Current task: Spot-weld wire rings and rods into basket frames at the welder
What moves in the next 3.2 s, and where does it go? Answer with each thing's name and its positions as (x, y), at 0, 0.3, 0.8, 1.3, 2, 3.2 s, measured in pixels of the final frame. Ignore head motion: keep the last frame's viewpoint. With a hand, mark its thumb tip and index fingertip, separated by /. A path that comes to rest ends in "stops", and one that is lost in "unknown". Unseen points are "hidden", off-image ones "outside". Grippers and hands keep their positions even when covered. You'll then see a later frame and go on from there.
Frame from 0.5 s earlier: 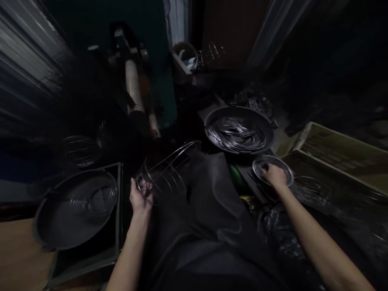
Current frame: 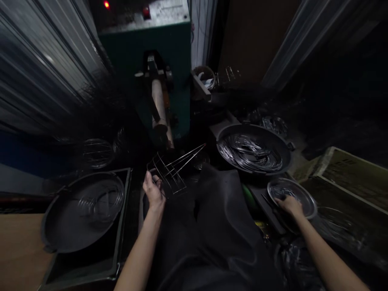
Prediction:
wire basket frame with arched handle: (171, 170) (163, 170) (153, 171) (152, 168) (153, 167) (155, 165)
short wire piece: hidden hidden (216, 174) (174, 155) (168, 152) hidden
left hand: (149, 171)/(154, 170) (143, 171)/(149, 169) (133, 173)/(141, 172) (132, 172)/(140, 176) (132, 168)/(140, 167) (134, 165)/(141, 165)
right hand: (274, 196)/(278, 200) (284, 193)/(283, 192) (216, 173)/(218, 171) (173, 154)/(176, 156) (167, 153)/(171, 154) (187, 160)/(189, 159)

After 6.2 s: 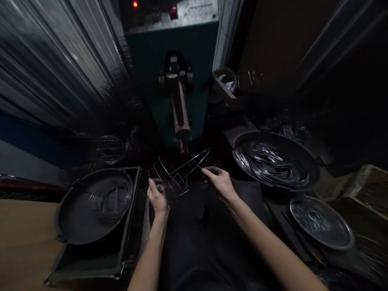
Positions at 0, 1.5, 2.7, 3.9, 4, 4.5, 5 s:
wire basket frame with arched handle: (174, 174) (168, 173) hidden hidden (177, 204) (169, 205) (163, 189)
short wire piece: (200, 167) (186, 156) hidden hidden hidden hidden hidden
left hand: (150, 178)/(160, 182) (147, 168)/(156, 175) unknown
right hand: (203, 169)/(204, 170) (186, 157)/(191, 158) (200, 174)/(201, 173) (171, 274)/(160, 262) (192, 269)/(185, 260) (204, 237)/(189, 225) (214, 192)/(206, 188)

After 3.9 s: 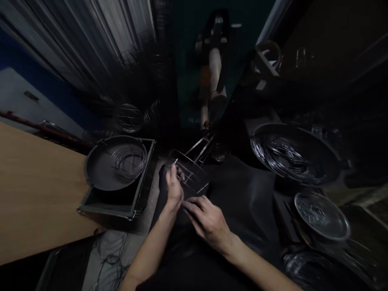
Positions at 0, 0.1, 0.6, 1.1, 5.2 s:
wire basket frame with arched handle: hidden (194, 168) (188, 166) (192, 147) hidden
right hand: (190, 209)/(181, 200) (205, 212)/(200, 205) (219, 193)/(208, 181) (236, 158)/(230, 154) (218, 194)/(218, 174)

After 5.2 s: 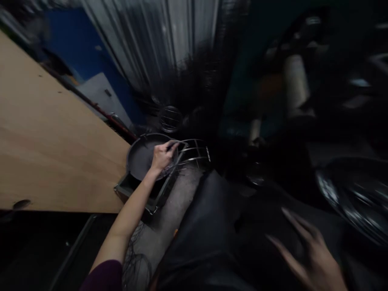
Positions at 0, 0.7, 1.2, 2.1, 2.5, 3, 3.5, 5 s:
round wire basket frame: (191, 152) (275, 218) (274, 214) (283, 216) (271, 211) (269, 172) (263, 165) (251, 163)
curved handle wire: hidden hidden hidden (301, 177) (288, 179) (287, 142) (280, 141) hidden
left hand: (178, 142)/(180, 140) (256, 213)/(270, 187) (251, 210)/(267, 190) (311, 161)/(314, 168) (254, 207)/(253, 182) (262, 171)/(257, 145) (259, 157)/(254, 130) (262, 205)/(264, 199)
right hand: (272, 234)/(281, 210) outside outside (290, 196)/(283, 202) (281, 175)/(281, 179) (285, 133)/(286, 135) (280, 126)/(281, 127) outside

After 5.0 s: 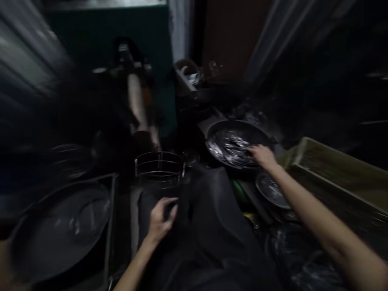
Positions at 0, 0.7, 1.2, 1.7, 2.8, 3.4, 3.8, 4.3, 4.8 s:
round wire basket frame: (160, 170) (160, 170) (163, 172) (162, 171) (168, 174) (183, 219) (184, 214) (179, 216) (176, 214)
curved handle wire: hidden (192, 154) (171, 132) (152, 148) hidden hidden hidden hidden hidden
left hand: (172, 210)/(172, 202) (199, 154)/(205, 161) (147, 175)/(128, 152) (142, 173)/(122, 159) unknown
right hand: (243, 151)/(242, 152) (203, 184)/(202, 186) (169, 148)/(171, 152) (145, 142)/(153, 145) (160, 133)/(161, 135) (182, 173)/(177, 172) (171, 161)/(168, 160) (173, 188)/(173, 187) (172, 199)/(174, 201)

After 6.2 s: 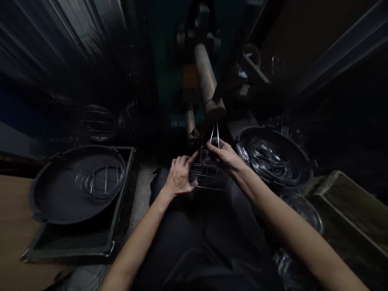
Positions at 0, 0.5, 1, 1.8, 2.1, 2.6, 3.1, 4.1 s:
round wire basket frame: (205, 171) (198, 152) (198, 150) (193, 149) (194, 150) (205, 168) (228, 189) (210, 218)
left hand: (195, 178)/(197, 151) (192, 155)/(190, 140) (192, 151)/(191, 137) (183, 149)/(175, 134) (182, 148)/(174, 132) (186, 173)/(190, 153) (209, 195)/(205, 203) (196, 159)/(195, 160)
right hand: (206, 142)/(209, 145) (201, 124)/(205, 125) (201, 121)/(206, 124) (198, 124)/(204, 122) (197, 124)/(203, 122) (216, 141)/(213, 147) (270, 182)/(258, 160) (227, 169)/(220, 155)

